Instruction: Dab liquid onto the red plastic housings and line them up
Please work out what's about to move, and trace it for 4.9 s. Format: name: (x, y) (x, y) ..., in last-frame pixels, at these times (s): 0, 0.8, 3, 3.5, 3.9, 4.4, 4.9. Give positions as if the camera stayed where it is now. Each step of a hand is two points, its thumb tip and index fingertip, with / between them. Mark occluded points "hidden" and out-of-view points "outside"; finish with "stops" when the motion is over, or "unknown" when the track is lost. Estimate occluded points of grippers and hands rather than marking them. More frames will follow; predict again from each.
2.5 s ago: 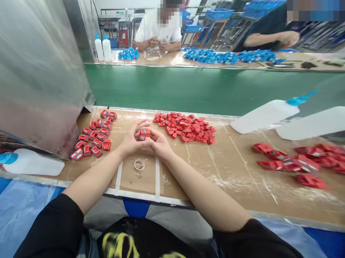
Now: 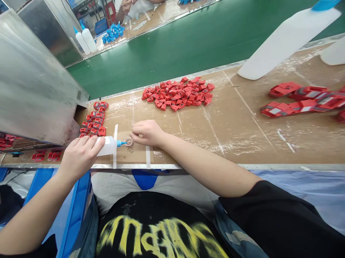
white squeeze bottle with blue nozzle: (105, 145) (100, 141) (239, 56) (234, 61) stops
bunch of red and grey housings: (94, 120) (94, 120) (94, 120) (94, 120) (94, 120) (89, 134) (96, 130)
right hand: (131, 133)/(140, 138) (131, 135)/(140, 139) (225, 58)/(246, 45) unknown

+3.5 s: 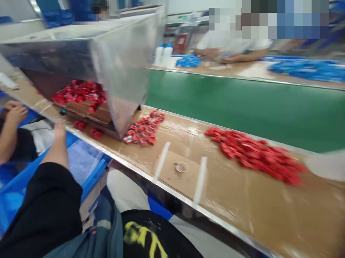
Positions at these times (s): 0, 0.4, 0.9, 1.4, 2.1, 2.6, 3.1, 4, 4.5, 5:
bunch of red and grey housings: (144, 129) (144, 129) (142, 132) (148, 131) (160, 129) (157, 125) stops
thin wooden applicator stick: hidden hidden hidden hidden hidden hidden hidden (224, 146) (216, 138) (200, 158)

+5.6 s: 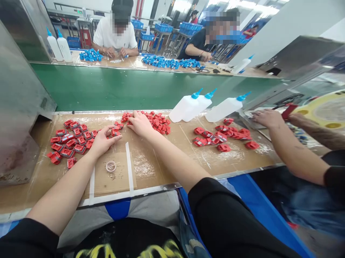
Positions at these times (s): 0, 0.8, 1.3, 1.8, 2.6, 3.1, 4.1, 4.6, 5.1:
red plastic housing: (115, 133) (119, 138) (117, 138) (119, 138) (117, 135) (162, 144) hidden hidden hidden
left hand: (122, 136)/(118, 128) (126, 143)/(122, 134) (125, 142)/(123, 133) (126, 145)/(126, 129) (130, 148)/(126, 127) (126, 147)/(129, 130) (125, 149)/(127, 137) stops
right hand: (128, 125)/(130, 123) (126, 133)/(120, 130) (123, 137)/(119, 137) (119, 141)/(117, 134) (115, 144)/(114, 138) (157, 145)/(159, 141) (128, 137)/(138, 142) (129, 136)/(137, 142) (126, 143)/(136, 148)

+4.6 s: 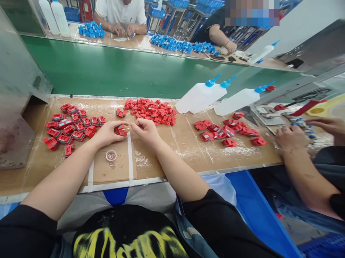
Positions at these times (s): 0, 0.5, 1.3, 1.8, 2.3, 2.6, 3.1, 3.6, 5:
red plastic housing: (121, 130) (120, 130) (120, 127) (121, 128) (122, 128) (122, 129) (121, 126) (123, 127) (126, 125)
small red plastic cover: hidden hidden hidden (127, 121) (123, 124) (122, 126) (124, 123) hidden hidden
left hand: (127, 138)/(129, 125) (126, 137)/(128, 124) (129, 134)/(124, 124) (130, 135)/(127, 126) (129, 134)/(129, 130) (128, 135)/(128, 132) (130, 134)/(128, 123) (128, 133)/(128, 122) (137, 140)/(137, 114)
right hand: (131, 124)/(139, 131) (128, 131)/(138, 137) (130, 110)/(132, 109) (128, 122)/(125, 118) (130, 129)/(121, 124) (131, 131)/(119, 125) (127, 126)/(124, 120) (127, 128)/(125, 121) (122, 131)/(121, 127)

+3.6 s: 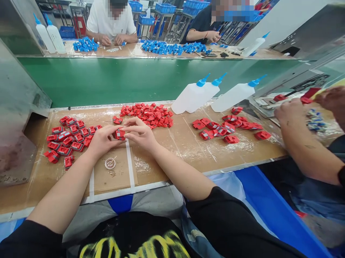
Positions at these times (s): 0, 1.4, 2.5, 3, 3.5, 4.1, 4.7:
red plastic housing: hidden hidden hidden hidden hidden (106, 129) (118, 134)
left hand: (125, 140)/(124, 129) (132, 147)/(131, 122) (127, 143)/(125, 127) (127, 142)/(130, 125) (133, 141)/(128, 123) (112, 132)/(109, 118) (125, 141)/(122, 128)
right hand: (123, 136)/(121, 128) (118, 139)/(117, 135) (123, 139)/(121, 134) (122, 141)/(119, 134) (113, 140)/(118, 136) (168, 131)/(174, 129) (112, 162)/(124, 161)

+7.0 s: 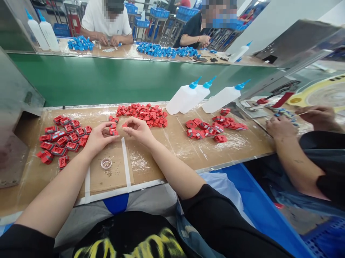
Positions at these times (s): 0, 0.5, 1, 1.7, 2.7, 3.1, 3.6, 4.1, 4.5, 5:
red plastic housing: (113, 119) (113, 119) (113, 119) (113, 119) (113, 119) (117, 128) (110, 128) (112, 134) (113, 135) (111, 132)
thin wooden applicator stick: hidden hidden hidden hidden hidden (112, 161) (108, 162) (120, 131) (118, 132) (120, 135)
small red plastic cover: (125, 125) (124, 128) (115, 129) hidden hidden hidden hidden hidden hidden hidden
left hand: (120, 137)/(116, 126) (122, 139)/(115, 129) (120, 137)/(116, 128) (126, 143)/(124, 126) (112, 131)/(117, 123) (117, 133)/(119, 127) (117, 130)/(117, 122) (121, 141)/(118, 132) (122, 142)/(118, 132) (120, 139)/(117, 129)
right hand: (122, 128)/(124, 126) (121, 131)/(124, 127) (115, 133)/(116, 130) (112, 138)/(112, 133) (105, 143)/(114, 142) (112, 161)/(124, 157) (110, 161)/(122, 159) (123, 127)/(133, 133) (120, 129)/(130, 134) (120, 133)/(131, 138)

